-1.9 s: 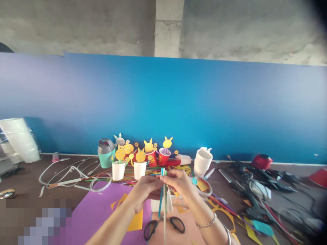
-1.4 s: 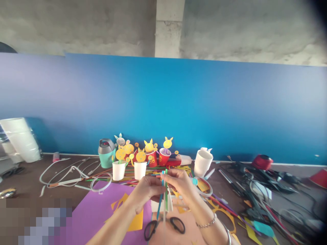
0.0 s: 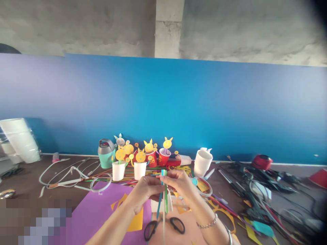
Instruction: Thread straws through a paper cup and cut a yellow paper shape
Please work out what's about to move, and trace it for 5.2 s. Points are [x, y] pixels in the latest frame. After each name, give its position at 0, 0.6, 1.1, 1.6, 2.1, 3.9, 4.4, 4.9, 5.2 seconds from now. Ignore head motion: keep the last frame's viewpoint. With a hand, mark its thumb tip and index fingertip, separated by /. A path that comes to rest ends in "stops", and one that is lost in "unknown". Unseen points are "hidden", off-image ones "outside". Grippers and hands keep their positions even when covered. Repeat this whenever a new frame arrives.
bundle of blue, green and white straws: [164, 194] [163, 192] [161, 193] [161, 195] [161, 197] [153, 189] [156, 189] stops
left hand: [168, 187]/[167, 189] [169, 183]/[171, 187] [170, 185]/[170, 190] [170, 189]/[169, 194] [170, 183]/[173, 188] [163, 177]/[164, 180] [165, 177]/[168, 179] [166, 179]/[169, 179] [162, 174]/[166, 176]
right hand: [160, 177]/[165, 185] [161, 172]/[165, 182] [163, 172]/[161, 168] [164, 170]/[162, 174] [163, 172]/[163, 180] unknown

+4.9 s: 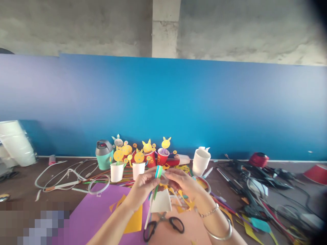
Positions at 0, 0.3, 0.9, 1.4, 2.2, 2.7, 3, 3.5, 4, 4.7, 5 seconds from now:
roll of clear tape: [163, 179] [161, 176] [165, 176] [162, 174] [159, 173] [164, 178] [161, 175] stops
left hand: [164, 180]/[168, 180] [160, 175]/[165, 177] [164, 178]/[167, 180] [159, 177]/[160, 177] [156, 173]/[157, 172] [164, 178]/[167, 180] [159, 174]/[162, 175] [160, 176]/[161, 177] [158, 175]/[159, 176] [160, 175]/[161, 183] [159, 177]/[161, 180]

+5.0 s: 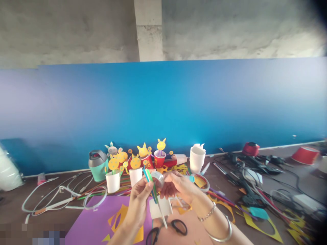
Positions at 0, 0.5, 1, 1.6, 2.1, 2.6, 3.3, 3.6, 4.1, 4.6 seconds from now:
bundle of blue, green and white straws: [154, 191] [153, 192] [155, 192] [154, 191] [151, 185] [152, 191] [150, 191] [151, 189] [145, 192] [147, 192]
roll of clear tape: [157, 180] [156, 179] [158, 180] [157, 180] [157, 179] [156, 178] [153, 174] [156, 173] [162, 175] [165, 177]
left hand: [155, 181]/[158, 184] [153, 180]/[157, 185] [153, 182]/[157, 181] [153, 182]/[156, 180] [156, 186]/[159, 184] [153, 181]/[155, 178] [148, 176]/[147, 173] [152, 176]/[153, 174] [157, 181]/[157, 190] [156, 185]/[157, 195]
right hand: [164, 180]/[165, 190] [162, 180]/[162, 188] [165, 183]/[164, 189] [164, 183]/[164, 188] [166, 178]/[166, 188] [167, 179]/[170, 187] [158, 179]/[157, 176] [160, 174]/[162, 175] [162, 179]/[164, 180] [163, 178]/[167, 180]

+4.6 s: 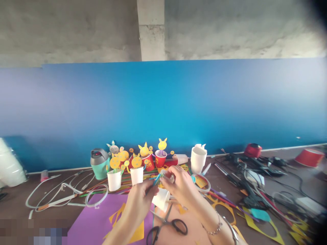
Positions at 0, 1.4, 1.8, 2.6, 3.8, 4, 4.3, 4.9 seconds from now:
bundle of blue, green and white straws: [148, 191] [155, 206] [156, 208] [159, 218] [157, 203] [156, 200] [150, 200] [144, 187]
roll of clear tape: [166, 176] [169, 186] [166, 187] [161, 189] [165, 178] [165, 178] [166, 179] [166, 181]
left hand: [157, 184]/[157, 194] [165, 197]/[166, 203] [164, 203]/[166, 210] [171, 213]/[173, 219] [169, 204]/[168, 211] [168, 196]/[165, 209] [164, 194]/[164, 206] [156, 176]/[156, 184]
right hand: [164, 177]/[168, 180] [170, 189]/[164, 182] unknown

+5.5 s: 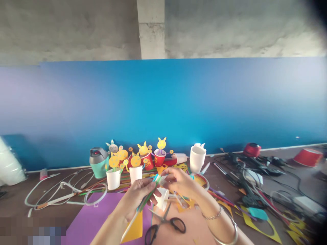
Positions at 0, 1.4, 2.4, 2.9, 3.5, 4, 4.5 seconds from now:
bundle of blue, green and white straws: [145, 198] [146, 215] [148, 205] [143, 191] [142, 191] [144, 193] [142, 193]
roll of clear tape: [164, 180] [154, 188] [157, 181] [156, 181] [157, 181] [159, 179] [157, 182]
left hand: [158, 182]/[159, 189] [167, 202]/[166, 208] [161, 187]/[160, 197] [151, 180]/[152, 191] [151, 175]/[153, 180] [152, 176]/[153, 179] [149, 172]/[150, 177]
right hand: [165, 187]/[161, 178] [158, 191]/[155, 167] [157, 183]/[154, 172] [158, 185]/[155, 175] [161, 184]/[155, 176] [163, 184]/[156, 175] [161, 186]/[155, 177]

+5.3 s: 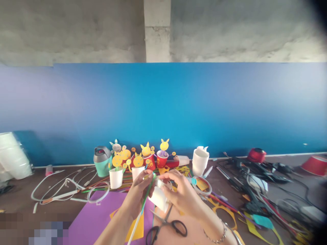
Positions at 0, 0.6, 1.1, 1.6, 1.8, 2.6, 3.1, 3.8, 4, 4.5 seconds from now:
bundle of blue, green and white straws: [147, 195] [148, 200] [150, 200] [146, 200] [145, 199] [139, 189] [136, 191] [129, 194] [129, 193] [131, 196]
roll of clear tape: [161, 183] [161, 183] [162, 183] [162, 184] [163, 184] [154, 193] [154, 191] [152, 194] [151, 199] [153, 208]
black-handled scissors: [166, 225] [166, 225] [166, 225] [166, 225] [166, 225] [161, 226] [172, 209] [181, 194] [178, 193] [169, 201]
left hand: [154, 174]/[154, 176] [156, 178]/[159, 177] [155, 176]/[156, 182] [158, 176]/[155, 185] [157, 177]/[155, 184] [151, 183]/[150, 187] [152, 182]/[150, 186] [151, 184]/[150, 187] [151, 187]/[152, 189] [154, 195]/[154, 198]
right hand: [164, 187]/[159, 180] [162, 187]/[156, 183] [163, 186]/[160, 183] [163, 187]/[157, 184] [165, 186]/[161, 184] [164, 223]/[157, 221] [180, 203]/[181, 208] [192, 205]/[182, 194] [187, 198]/[176, 190] [178, 207]/[175, 210]

